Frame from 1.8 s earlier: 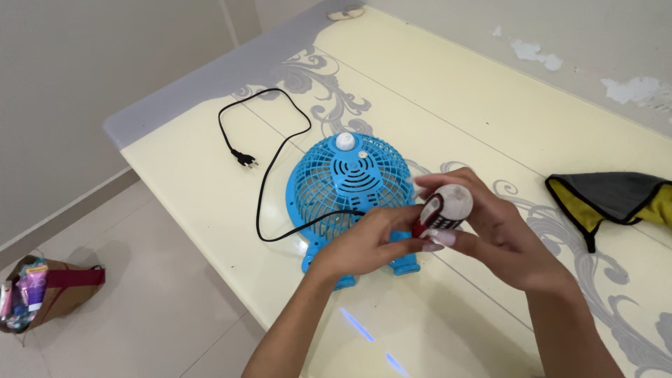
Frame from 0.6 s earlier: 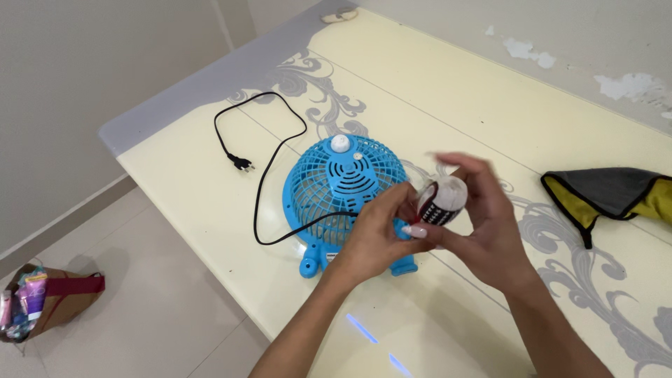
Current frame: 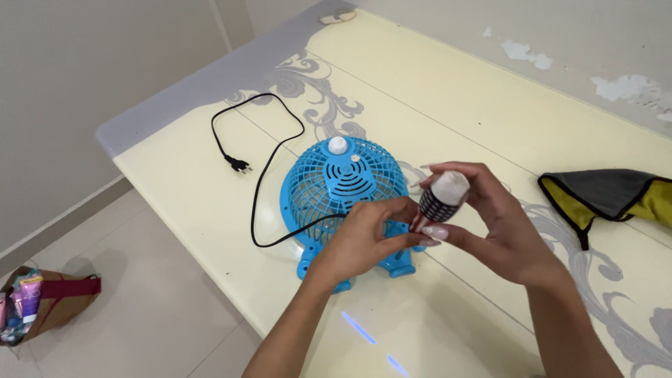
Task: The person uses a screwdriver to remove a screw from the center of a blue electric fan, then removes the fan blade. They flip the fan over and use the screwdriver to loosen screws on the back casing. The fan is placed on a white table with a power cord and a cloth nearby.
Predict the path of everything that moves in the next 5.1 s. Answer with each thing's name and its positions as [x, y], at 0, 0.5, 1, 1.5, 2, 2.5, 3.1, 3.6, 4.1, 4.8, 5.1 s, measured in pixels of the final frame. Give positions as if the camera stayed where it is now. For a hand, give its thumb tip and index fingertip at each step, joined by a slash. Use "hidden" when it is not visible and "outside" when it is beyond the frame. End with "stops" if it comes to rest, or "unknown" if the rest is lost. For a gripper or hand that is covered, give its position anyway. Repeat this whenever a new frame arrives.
screwdriver with stars-and-stripes handle: [438, 204] [441, 207] [441, 212] [440, 202] [437, 203] [440, 206] [439, 196] [442, 204] [425, 206] [439, 206] [445, 204]
left hand: [425, 243]/[423, 222] [441, 247]/[417, 213] [435, 248]/[419, 220] [433, 242]/[422, 208] [436, 238]/[411, 214] [423, 240]/[427, 214] [423, 235]/[422, 201] [437, 238]/[416, 215] [423, 244]/[415, 219] [426, 243]/[422, 215] [432, 248]/[420, 208]
right hand: [433, 231]/[435, 173] [434, 225]/[445, 176] [434, 243]/[429, 176] [428, 223]/[453, 175] [427, 232]/[445, 172] [452, 230]/[439, 175] [436, 211]/[455, 166] [430, 219]/[455, 166] [424, 230]/[427, 171] [439, 226]/[433, 175] [424, 224]/[449, 183]

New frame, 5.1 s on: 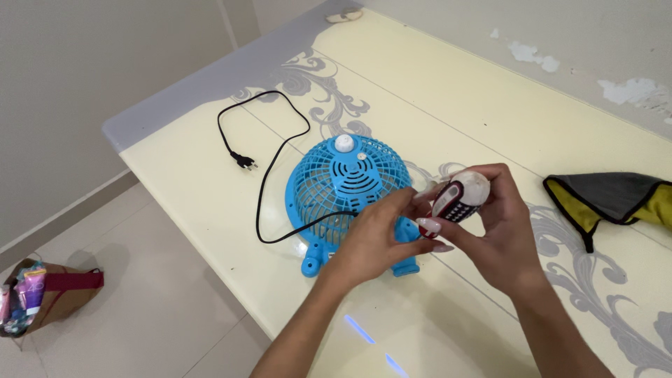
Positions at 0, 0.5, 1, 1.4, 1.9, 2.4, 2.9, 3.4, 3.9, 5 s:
screwdriver with stars-and-stripes handle: [452, 204] [451, 207] [429, 205] [455, 208] [437, 200] [436, 199] [449, 203] [441, 205] [451, 199] [449, 199]
left hand: [437, 248]/[425, 207] [432, 247]/[415, 210] [416, 242]/[423, 222] [434, 245]/[419, 215] [424, 237]/[424, 210] [427, 249]/[424, 210] [433, 242]/[416, 214] [427, 242]/[425, 209] [421, 239]/[412, 203] [401, 225]/[407, 213]
right hand: [429, 223]/[455, 182] [424, 228]/[447, 180] [433, 224]/[440, 171] [429, 225]/[456, 177] [446, 220]/[446, 163] [433, 219]/[448, 171] [424, 224]/[452, 180] [444, 232]/[444, 173] [441, 212]/[456, 160] [439, 210]/[452, 162]

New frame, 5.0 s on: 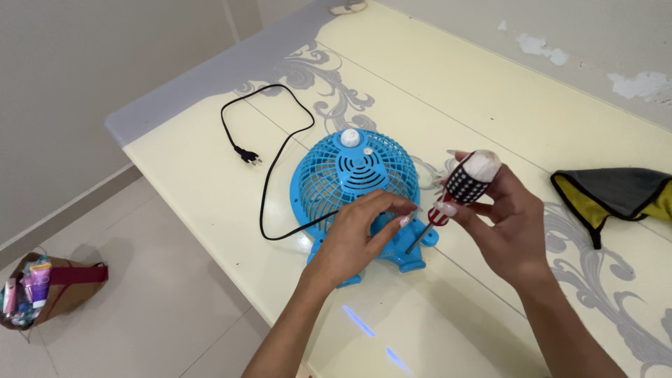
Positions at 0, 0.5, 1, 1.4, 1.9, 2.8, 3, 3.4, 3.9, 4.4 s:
screwdriver with stars-and-stripes handle: [455, 194] [442, 197] [443, 198] [459, 204] [446, 195] [445, 193] [452, 192] [453, 193] [498, 174] [547, 141]
left hand: [406, 221]/[411, 209] [418, 233]/[425, 197] [429, 237]/[422, 200] [435, 237]/[421, 219] [426, 233]/[422, 223] [430, 232]/[416, 221] [434, 235]/[418, 213] [419, 230]/[412, 201] [406, 224]/[411, 212] [413, 236]/[410, 205]
right hand: [445, 205]/[458, 157] [432, 219]/[435, 181] [442, 222]/[456, 181] [426, 230]/[444, 179] [434, 220]/[437, 171] [445, 222]/[471, 176] [434, 215]/[454, 182] [440, 210]/[448, 182] [480, 183]/[498, 144] [561, 128]/[552, 108]

